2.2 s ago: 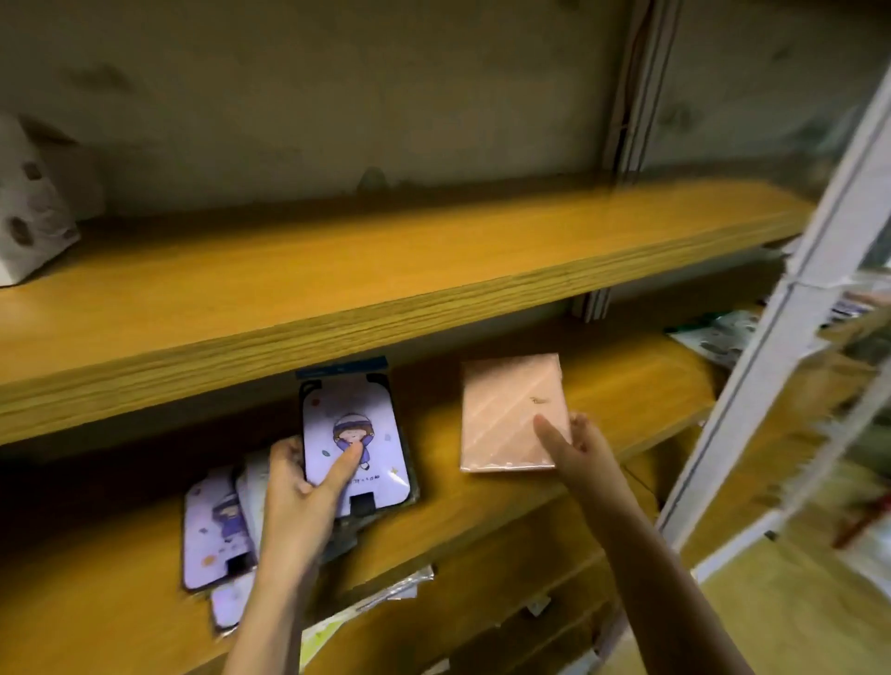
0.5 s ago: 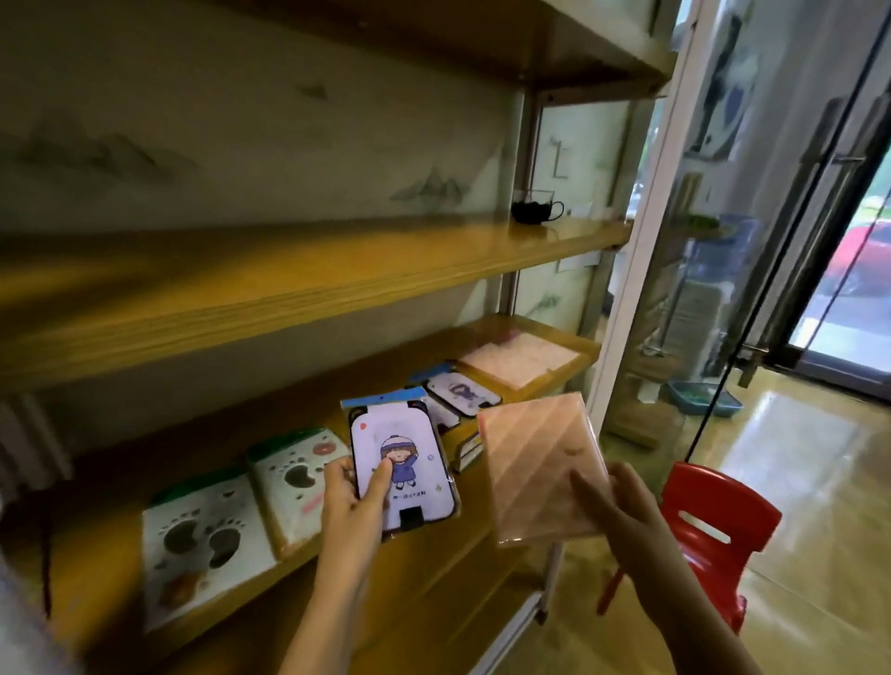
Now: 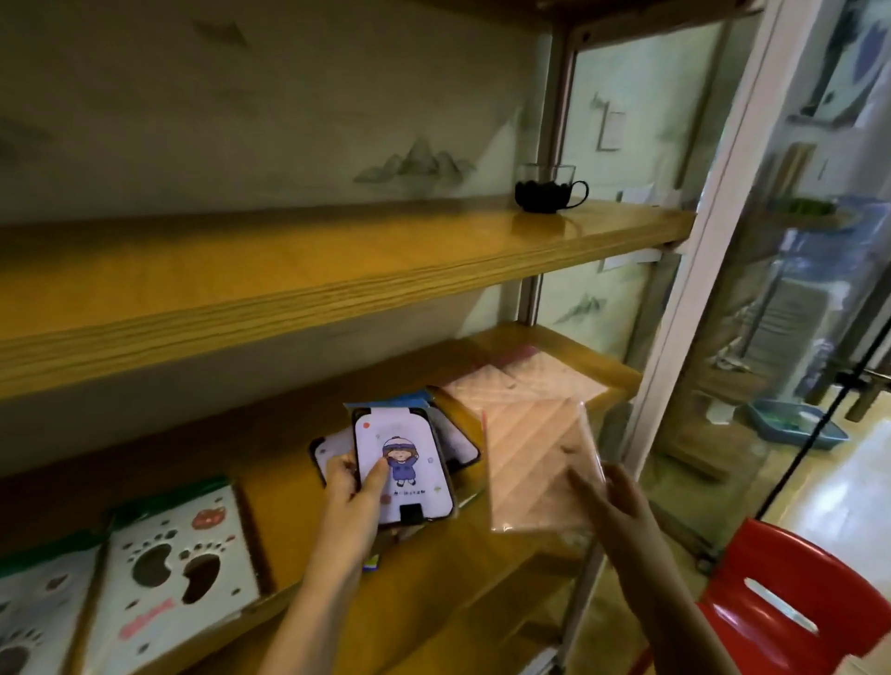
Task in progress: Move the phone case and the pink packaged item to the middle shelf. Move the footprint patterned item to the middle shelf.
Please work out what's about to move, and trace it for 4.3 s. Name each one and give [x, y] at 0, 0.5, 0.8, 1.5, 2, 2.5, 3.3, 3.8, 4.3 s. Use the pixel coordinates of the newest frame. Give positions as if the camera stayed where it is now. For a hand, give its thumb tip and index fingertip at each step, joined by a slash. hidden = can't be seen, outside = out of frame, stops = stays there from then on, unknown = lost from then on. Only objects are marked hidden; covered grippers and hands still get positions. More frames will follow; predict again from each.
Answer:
purple cartoon phone case: [401, 463] [433, 430] stops
pink quilted packaged item: [542, 465] [534, 387] [500, 389] stops
left hand: [385, 458]/[378, 453] [435, 417]/[399, 414] [420, 411]/[388, 393] [247, 613]/[193, 605] unknown
right hand: [567, 467]/[568, 454] [560, 371]/[558, 367] [524, 371]/[522, 365] [352, 501]/[314, 483] outside unknown

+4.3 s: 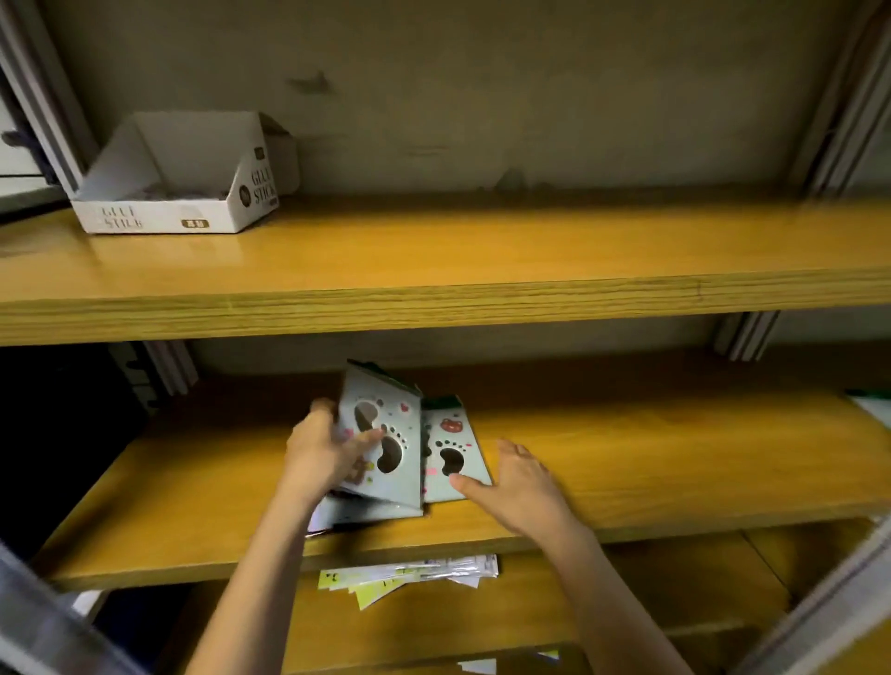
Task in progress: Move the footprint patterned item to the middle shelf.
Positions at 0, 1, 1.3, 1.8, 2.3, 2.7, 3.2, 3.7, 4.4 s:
footprint pack with heart and orange bear: [379, 438] [336, 444] [492, 444] outside outside outside outside outside outside
footprint pack with red bear face: [448, 450] [483, 437] [662, 466] outside outside outside outside outside outside
left hand: [386, 427]/[348, 420] [331, 436]/[303, 424] [492, 438]/[466, 419] outside outside outside outside outside outside
right hand: [447, 474]/[491, 432] [511, 422]/[513, 421] [711, 460]/[706, 457] outside outside outside outside outside outside

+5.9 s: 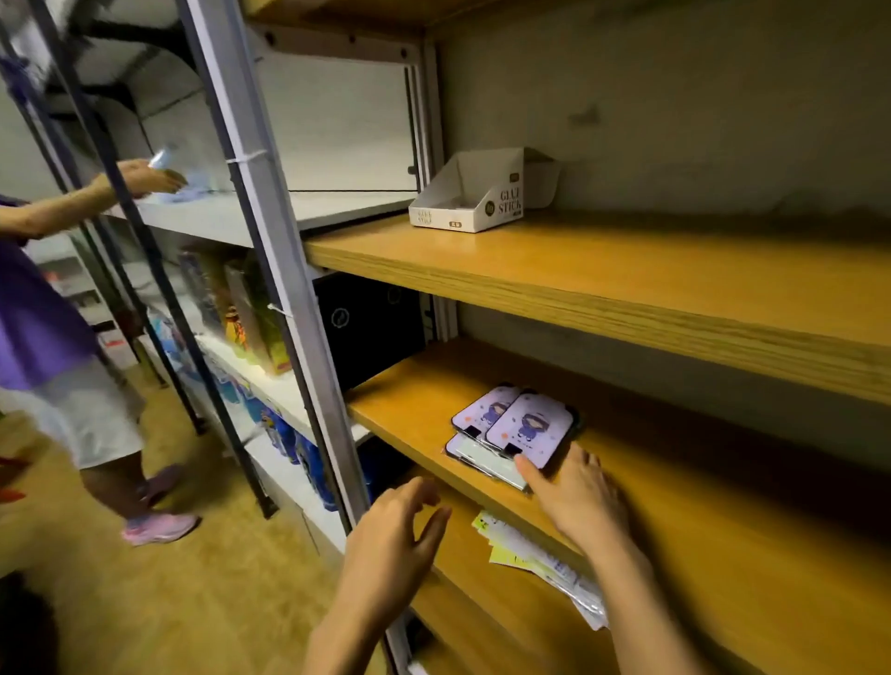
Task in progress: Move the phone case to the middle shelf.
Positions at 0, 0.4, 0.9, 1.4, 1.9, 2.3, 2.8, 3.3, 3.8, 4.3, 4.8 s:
purple cartoon phone case: [486, 412] [486, 412] [498, 414] [512, 403] [739, 580] hidden hidden hidden hidden hidden hidden
purple cartoon phone case: [530, 426] [532, 421] [592, 453] [633, 504] outside hidden hidden hidden hidden hidden hidden
left hand: [453, 498]/[451, 480] [439, 429]/[440, 414] [506, 421]/[476, 397] [499, 397]/[493, 384] [712, 569]/[715, 540] unknown
right hand: [518, 447]/[575, 430] [480, 422]/[577, 402] [577, 446]/[614, 447] [614, 502]/[638, 509] outside unknown

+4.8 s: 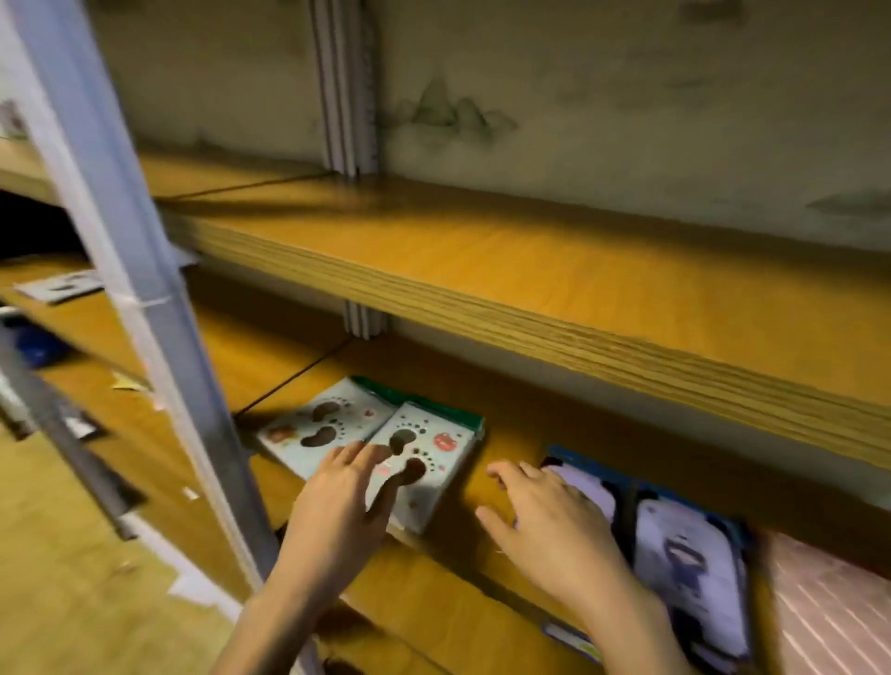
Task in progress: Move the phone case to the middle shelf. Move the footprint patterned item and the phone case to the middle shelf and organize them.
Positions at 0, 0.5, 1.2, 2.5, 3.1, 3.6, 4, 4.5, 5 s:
Happy Day footprint pack: [63, 285] [63, 285] [63, 285] [56, 282] [60, 287] [42, 307] outside outside [227, 574]
purple cartoon phone case: [12, 259] [12, 259] [12, 259] [12, 259] [37, 276] [16, 274] outside outside [231, 421]
left hand: [403, 468]/[400, 436] [48, 488]/[48, 466] outside [11, 267]/[33, 273] [45, 294]/[55, 260] [25, 270]/[26, 266] outside outside/[6, 437] [222, 394]/[214, 383]
right hand: [471, 493]/[478, 449] [93, 471]/[107, 431] outside [35, 278]/[84, 282] [58, 291]/[52, 287] [31, 310]/[39, 310] outside outside [207, 588]/[256, 594]

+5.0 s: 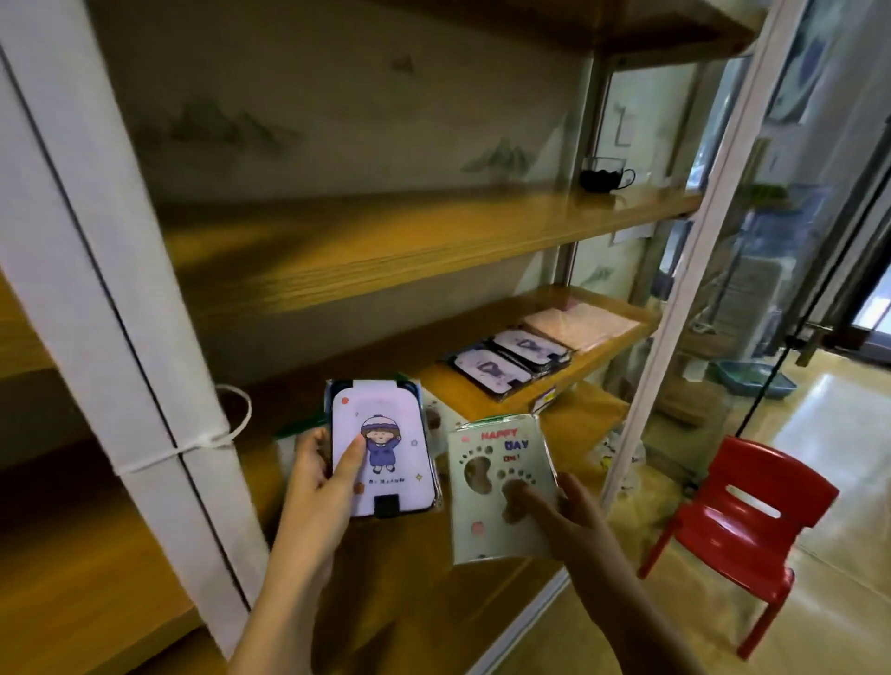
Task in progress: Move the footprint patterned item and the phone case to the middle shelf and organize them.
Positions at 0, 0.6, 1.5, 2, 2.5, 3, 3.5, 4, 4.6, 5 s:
footprint pack with red bear face: [437, 418] [437, 418] [437, 418] [437, 418] [437, 418] [437, 418] [437, 418] [412, 416] [399, 413] [406, 411]
Happy Day footprint pack: [503, 488] [429, 403] [429, 402] [429, 402] [413, 394] [339, 456] [318, 452] stops
purple cartoon phone case: [380, 450] [374, 404] [491, 365] stops
left hand: [365, 432]/[357, 427] [375, 379]/[344, 374] [488, 350]/[459, 342] [413, 410]/[378, 416] [412, 412]/[371, 398] [334, 468]/[284, 457] [327, 468]/[281, 457] [425, 418]/[381, 392] [413, 415]/[372, 395] [423, 394]/[386, 363]
right hand: [516, 491]/[519, 475] [445, 392]/[444, 372] [549, 335]/[540, 322] [462, 389]/[441, 376] [424, 396]/[418, 366] [359, 442]/[363, 402] [343, 451]/[330, 406] [447, 393]/[437, 370] [431, 401]/[416, 370] [466, 376]/[447, 352]

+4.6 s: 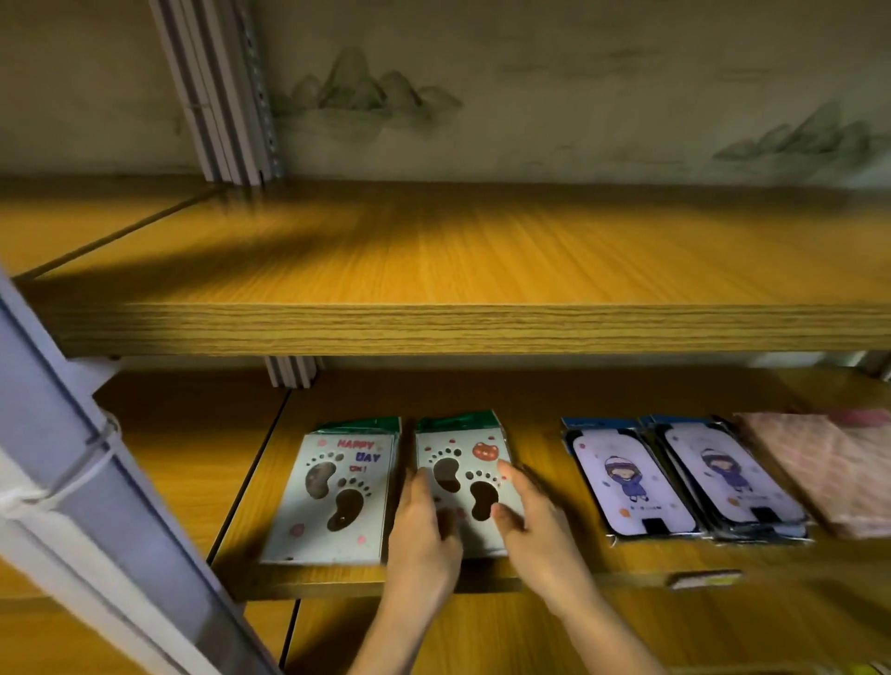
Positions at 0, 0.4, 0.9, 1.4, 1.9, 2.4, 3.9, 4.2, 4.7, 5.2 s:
pink quilted packaged item: [819, 465] [819, 465] [819, 465] [819, 465] [819, 465] [819, 465] [802, 471] [784, 469] [856, 456] outside
footprint pack with red bear face: [466, 483] [472, 487] [438, 476] stops
purple cartoon phone case: [728, 473] [728, 473] [728, 473] [728, 473] [728, 470] [728, 473] [706, 475] stops
purple cartoon phone case: [629, 480] [629, 480] [634, 474] [598, 478] stops
left hand: [457, 508]/[425, 453] [480, 489]/[452, 422] [636, 480]/[602, 432] [599, 489]/[565, 447] [738, 474]/[696, 429] [747, 494]/[709, 446] [870, 488]/[798, 436] [841, 485]/[776, 435] outside/[860, 412] outside
right hand: [491, 501]/[499, 444] [554, 496]/[549, 442] [655, 487]/[665, 444] [634, 499]/[631, 442] [764, 468]/[755, 431] [771, 486]/[768, 441] outside/[864, 439] [889, 490]/[860, 428] outside outside

